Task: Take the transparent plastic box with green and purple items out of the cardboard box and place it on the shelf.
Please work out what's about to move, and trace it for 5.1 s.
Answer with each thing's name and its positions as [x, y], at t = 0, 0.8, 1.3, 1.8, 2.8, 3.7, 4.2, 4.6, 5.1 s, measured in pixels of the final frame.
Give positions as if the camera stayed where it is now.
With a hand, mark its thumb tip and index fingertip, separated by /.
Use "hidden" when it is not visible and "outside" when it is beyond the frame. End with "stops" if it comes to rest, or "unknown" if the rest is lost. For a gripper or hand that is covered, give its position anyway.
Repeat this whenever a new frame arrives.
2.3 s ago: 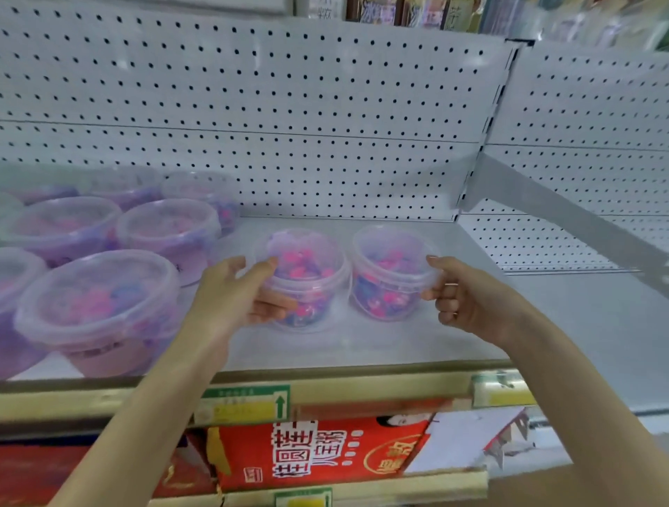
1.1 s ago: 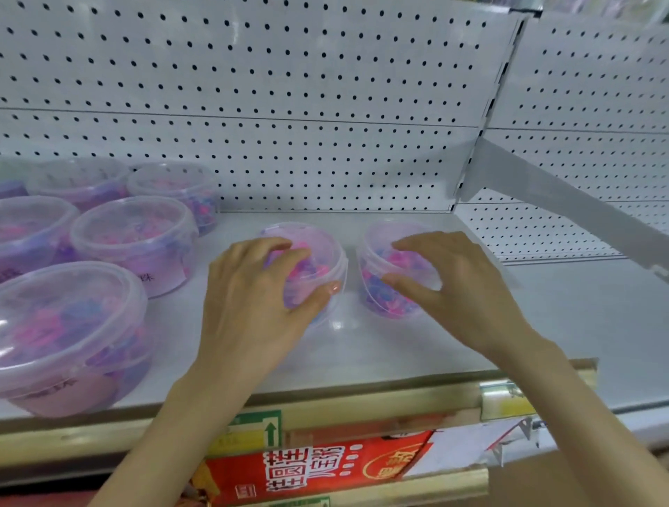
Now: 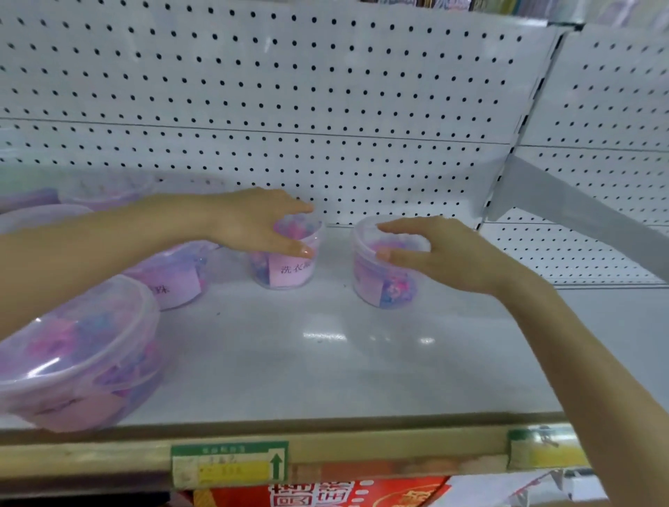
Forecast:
clear tub of pink and purple pods: [287, 249] [279, 217] [278, 214] stops
clear tub of pink and purple pods: [387, 263] [357, 219] [350, 217] stops
left hand: [311, 250]/[317, 208] [277, 221]/[288, 187] [278, 219]/[286, 188] [322, 228]/[331, 183] outside outside outside outside outside
right hand: [378, 251]/[372, 236] [364, 216]/[353, 197] [349, 213]/[348, 196] [388, 242]/[396, 206] outside outside outside outside outside

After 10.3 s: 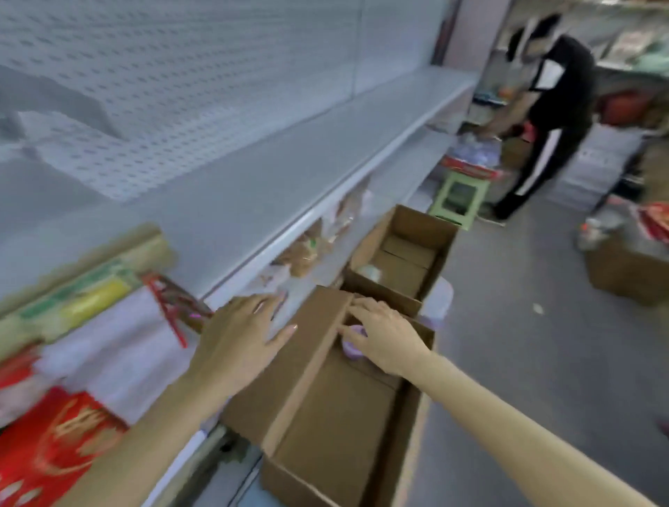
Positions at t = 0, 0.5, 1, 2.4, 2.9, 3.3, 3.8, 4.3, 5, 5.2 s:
clear tub of pink and purple pods: [354, 342] [354, 342] [354, 342] [332, 396] [330, 407] [329, 410] [303, 464] outside outside outside
clear tub of pink and purple pods: hidden [392, 346] [392, 346] [369, 371] [365, 366] [364, 371] [360, 419] outside outside outside
left hand: [296, 327]/[284, 309] [344, 350]/[333, 347] [357, 360]/[342, 366] [334, 402]/[325, 402] [333, 412]/[322, 413] [332, 417]/[321, 416] [305, 491]/[297, 484] unknown
right hand: [339, 324]/[342, 307] [396, 350]/[396, 360] [392, 360]/[394, 371] [384, 369]/[385, 373] [364, 375]/[374, 371] [366, 376]/[372, 380] [370, 420]/[384, 417] outside/[131, 505] outside outside

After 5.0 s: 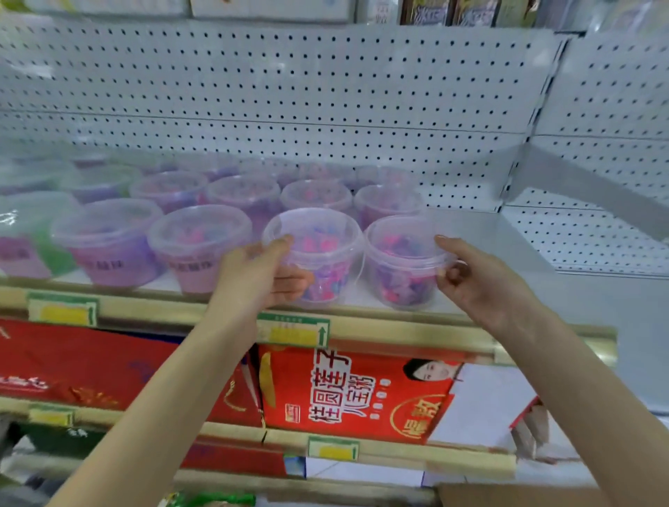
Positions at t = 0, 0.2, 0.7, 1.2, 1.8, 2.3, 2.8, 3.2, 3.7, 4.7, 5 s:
clear tub of pink and purple pods: [314, 254] [318, 253] [320, 253] [337, 256] [323, 257] [310, 258] [308, 260] [307, 260] [306, 262] [271, 258] [257, 258]
clear tub of pink and purple pods: [406, 260] [408, 260] [399, 261] [427, 265] [427, 267] [389, 260] [389, 263] [388, 264] [399, 264] [390, 255] [390, 255]
left hand: [291, 234]/[293, 247] [291, 218]/[291, 234] [286, 221]/[275, 211] [344, 263]/[352, 230] [325, 263]/[339, 230] [305, 266]/[329, 232] [311, 267]/[322, 228] [306, 269]/[319, 231] [299, 271]/[319, 235] [206, 253]/[219, 222] [201, 257]/[218, 224]
right hand: [433, 240]/[440, 243] [443, 233]/[445, 253] [389, 265]/[393, 238] [425, 250]/[420, 238] [419, 244]/[415, 246] [392, 263]/[373, 242] [383, 271]/[360, 237] [384, 267]/[362, 236] [396, 265]/[375, 237] [267, 263]/[267, 225] [258, 261]/[269, 223]

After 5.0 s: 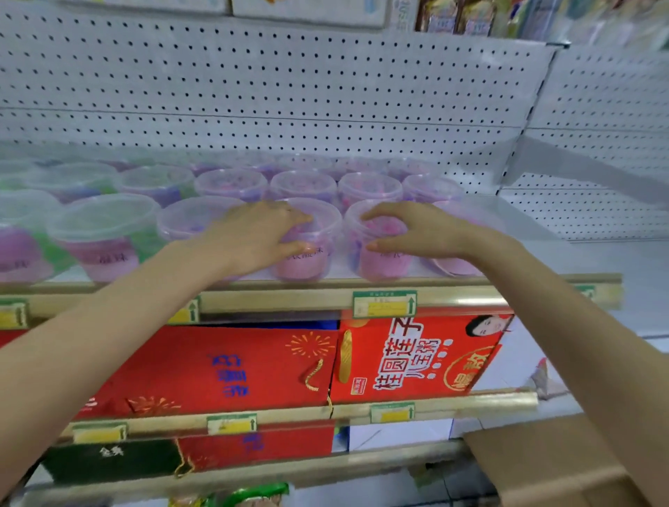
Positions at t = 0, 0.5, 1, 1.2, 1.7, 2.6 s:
clear tub of pink and purple pods: [380, 239] [376, 260] hidden hidden hidden hidden
left hand: [317, 245]/[312, 215] [158, 239]/[158, 191] outside outside outside outside
right hand: [368, 244]/[362, 212] [238, 236]/[246, 182] [22, 256]/[41, 189] outside outside outside

